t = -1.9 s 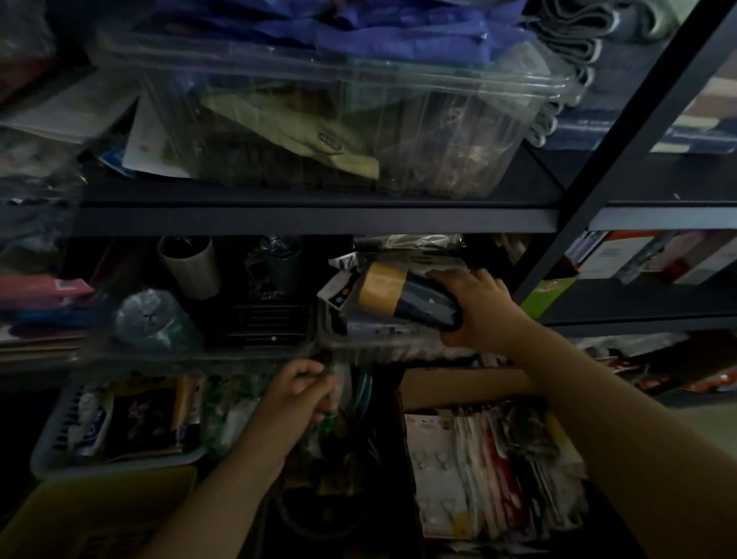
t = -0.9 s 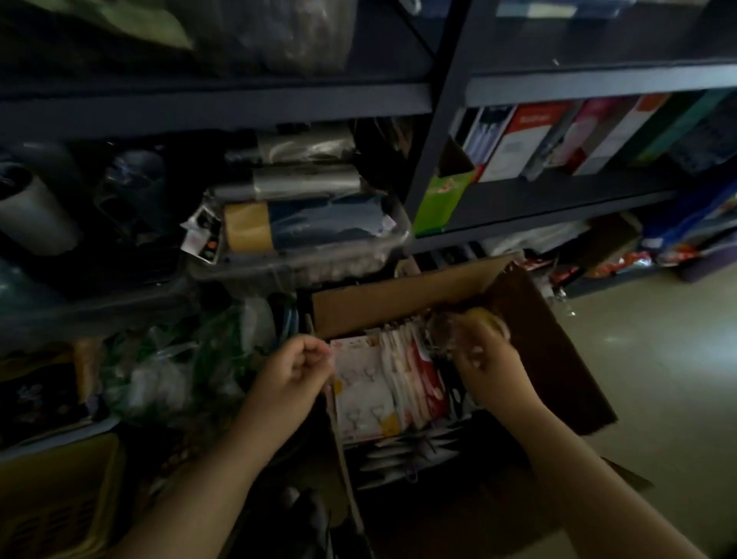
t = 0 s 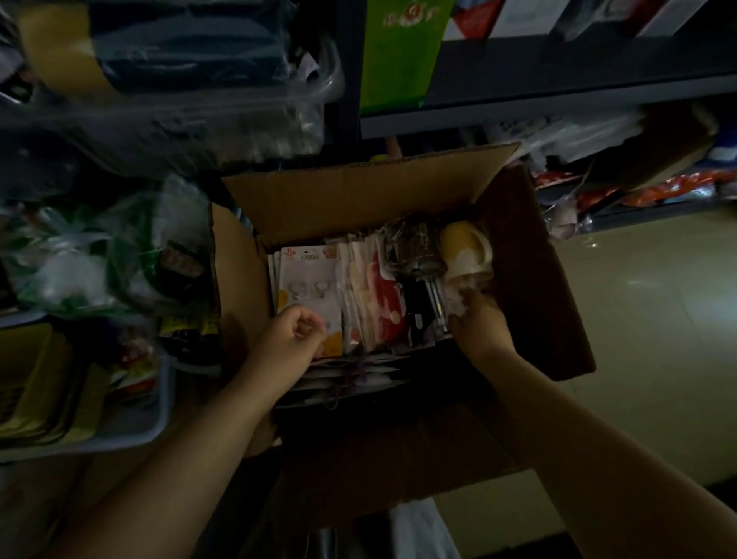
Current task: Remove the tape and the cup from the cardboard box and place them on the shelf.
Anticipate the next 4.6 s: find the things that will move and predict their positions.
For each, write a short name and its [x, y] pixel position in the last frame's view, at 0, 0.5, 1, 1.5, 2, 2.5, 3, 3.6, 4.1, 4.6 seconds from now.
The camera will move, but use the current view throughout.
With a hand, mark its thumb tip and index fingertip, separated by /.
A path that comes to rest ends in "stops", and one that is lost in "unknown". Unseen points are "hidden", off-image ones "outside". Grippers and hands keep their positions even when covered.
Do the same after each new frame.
plastic-wrapped glass cup: [412, 248] [406, 242] [404, 306] [379, 314] [348, 308] [257, 264] outside outside outside outside
yellow and cream mug: [465, 250] [465, 250] [465, 250] [462, 253] [447, 262] [392, 243] [46, 131] outside outside outside
left hand: [324, 325]/[327, 328] [324, 325]/[327, 324] [369, 319]/[377, 257] [350, 320]/[348, 306] [320, 320]/[318, 305] [209, 290]/[187, 270] outside outside outside outside
right hand: [454, 315]/[462, 290] [436, 261]/[430, 219] [447, 291]/[435, 282] [462, 266]/[480, 244] [473, 248]/[486, 230] [427, 242]/[411, 249] [37, 193]/[16, 182] outside outside outside

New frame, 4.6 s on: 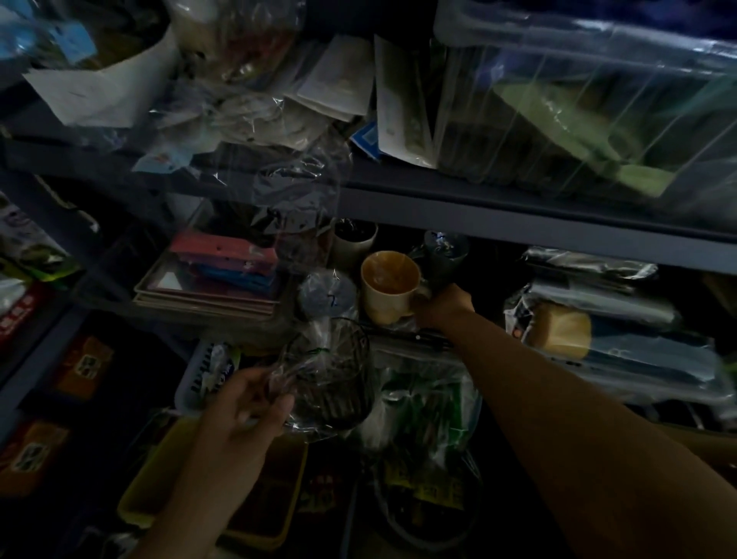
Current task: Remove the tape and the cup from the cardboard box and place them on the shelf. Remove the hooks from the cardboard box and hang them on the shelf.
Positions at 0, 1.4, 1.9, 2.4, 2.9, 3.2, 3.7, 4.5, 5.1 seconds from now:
plastic-wrapped glass cup: [326, 377] [426, 318] [419, 324] [429, 316] [429, 316] [429, 316] [429, 316] hidden hidden
open cardboard box: [705, 449] [705, 449] [705, 449] [705, 449] outside outside outside outside outside
left hand: [289, 392]/[277, 374] [334, 373]/[344, 372] [333, 398]/[341, 398] [501, 499]/[510, 512] [614, 549]/[541, 516] [575, 550]/outside outside outside outside
right hand: [413, 300]/[424, 297] [436, 349]/[432, 298] [415, 336]/[434, 296] outside/[673, 529] outside outside outside outside outside

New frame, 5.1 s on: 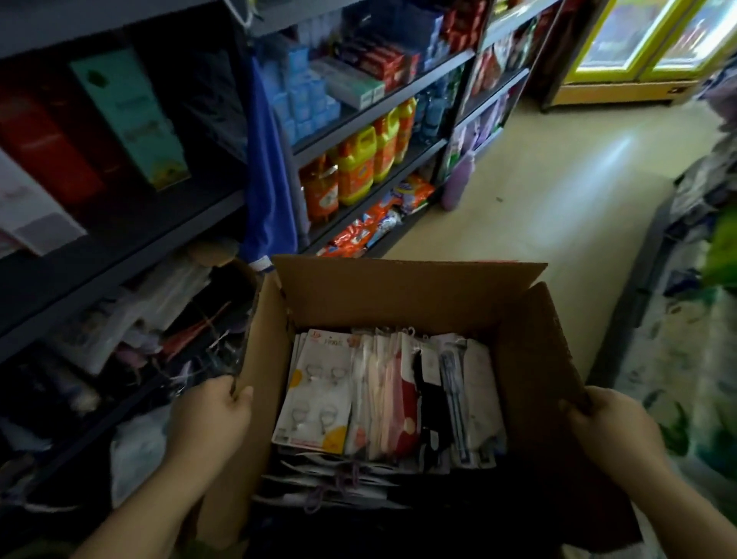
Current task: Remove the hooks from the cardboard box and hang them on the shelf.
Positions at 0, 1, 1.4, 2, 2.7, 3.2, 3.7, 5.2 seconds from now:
open cardboard box: [403, 415] [389, 362] [381, 369] [393, 371] stops
white pack of adhesive hooks: [318, 390] [318, 390] [318, 390] [318, 390] [347, 343] [346, 334] [306, 350] [307, 350]
white pack of adhesive hooks: hidden hidden hidden hidden [329, 329] [329, 329] [329, 329] [344, 340]
left hand: [246, 387]/[232, 415] [320, 337]/[319, 343] [318, 342]/[312, 342] [338, 341]/[334, 330] [318, 354]/[317, 343] [324, 350]/[322, 339] [308, 354]/[311, 348] [301, 354]/[304, 347]
right hand: [559, 408]/[557, 415] [449, 335]/[449, 342] [444, 337]/[444, 338] [389, 341]/[386, 328] [339, 352]/[352, 355] [349, 343]/[352, 337] [353, 345]/[356, 344] [347, 355]/[361, 354]

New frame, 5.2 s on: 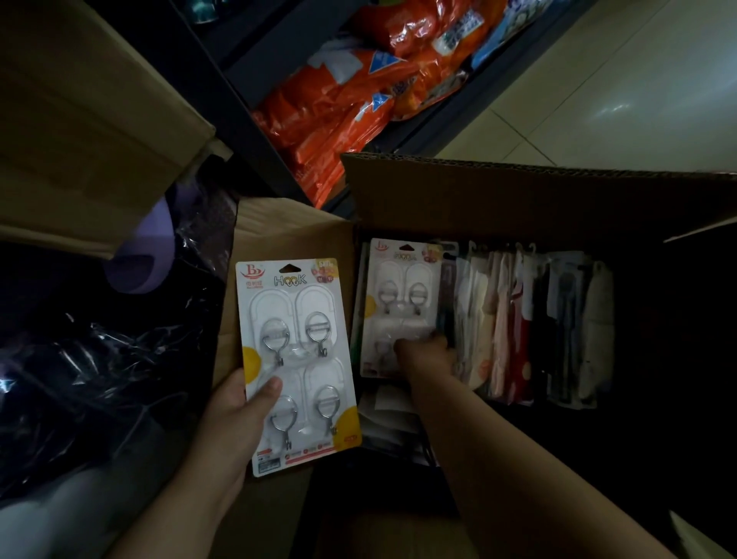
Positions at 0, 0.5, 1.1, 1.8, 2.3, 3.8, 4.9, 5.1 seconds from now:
white pack of adhesive hooks: [298, 364] [298, 367] [299, 367] [300, 375] [246, 462] hidden hidden hidden
white pack of adhesive hooks: [401, 307] [389, 304] [390, 306] [386, 307] [636, 373] hidden hidden hidden
left hand: [281, 376]/[289, 358] [279, 377]/[288, 357] [278, 380]/[286, 361] [281, 385]/[288, 371] [156, 541]/[179, 465] unknown
right hand: [403, 341]/[433, 333] [368, 334]/[420, 321] [363, 327]/[424, 325] [352, 329]/[429, 336] [716, 438]/[711, 342] unknown

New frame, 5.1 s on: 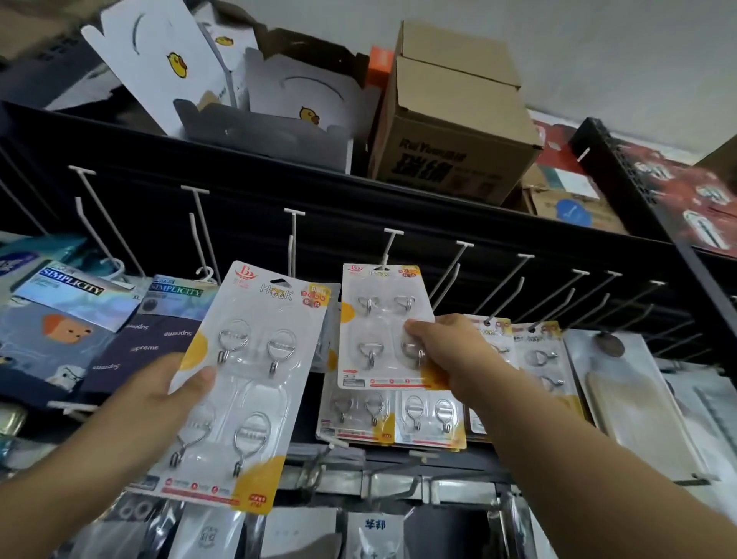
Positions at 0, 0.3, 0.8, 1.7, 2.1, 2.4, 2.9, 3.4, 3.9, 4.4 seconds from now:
white pack of adhesive hooks: [240, 385] [233, 375] [236, 367] [319, 341] [385, 323] [379, 314] [375, 343] [368, 367] stops
white pack of adhesive hooks: [387, 327] [378, 346] [365, 366] [363, 395] [362, 416] [362, 416] [362, 416] hidden hidden hidden
left hand: [212, 358]/[221, 357] [212, 352]/[221, 353] [213, 347]/[226, 348] [292, 322]/[303, 326] [292, 338]/[290, 357] [269, 345]/[265, 368] [270, 353]/[270, 371] [257, 377]/[260, 392] [272, 380]/[276, 392] outside
right hand: [406, 321]/[414, 329] [397, 348]/[401, 358] [382, 372]/[385, 384] [383, 318]/[346, 341] [405, 319]/[414, 325] [401, 318]/[400, 326] [395, 344]/[404, 348] [386, 370]/[399, 377] [406, 347]/[417, 334] outside

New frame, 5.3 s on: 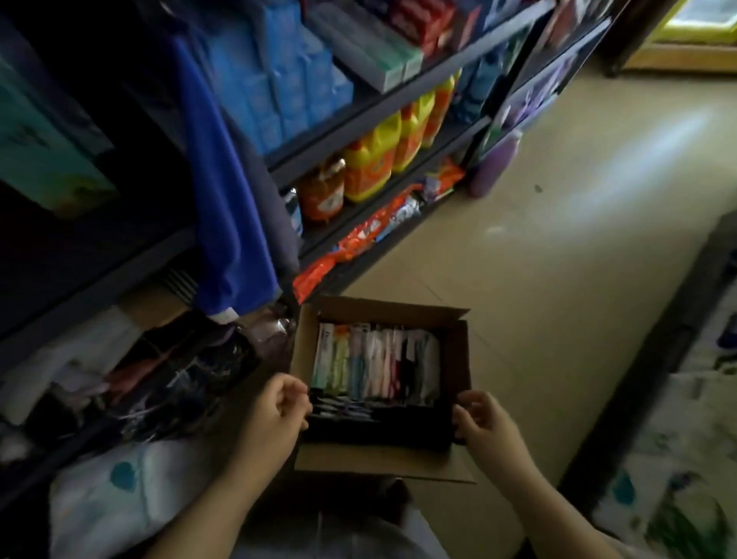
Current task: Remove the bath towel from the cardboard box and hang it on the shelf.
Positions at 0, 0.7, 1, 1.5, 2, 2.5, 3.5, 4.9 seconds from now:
bunch of red and black sock packs: [394, 364] [394, 364] [386, 357] [388, 360] [371, 363] [393, 332] hidden hidden
pack of cream socks: [431, 369] [431, 369] [431, 369] [431, 369] [434, 359] [434, 313] [152, 57] hidden
left hand: [304, 399]/[309, 399] [376, 366]/[362, 361] [399, 363]/[368, 354] [393, 374]/[382, 361] [364, 369]/[363, 363] [388, 360]/[388, 333] unknown
right hand: [453, 406]/[453, 401] [405, 362]/[410, 360] [396, 362]/[398, 364] [396, 366]/[391, 367] [425, 373]/[435, 368] [421, 350]/[433, 302] unknown

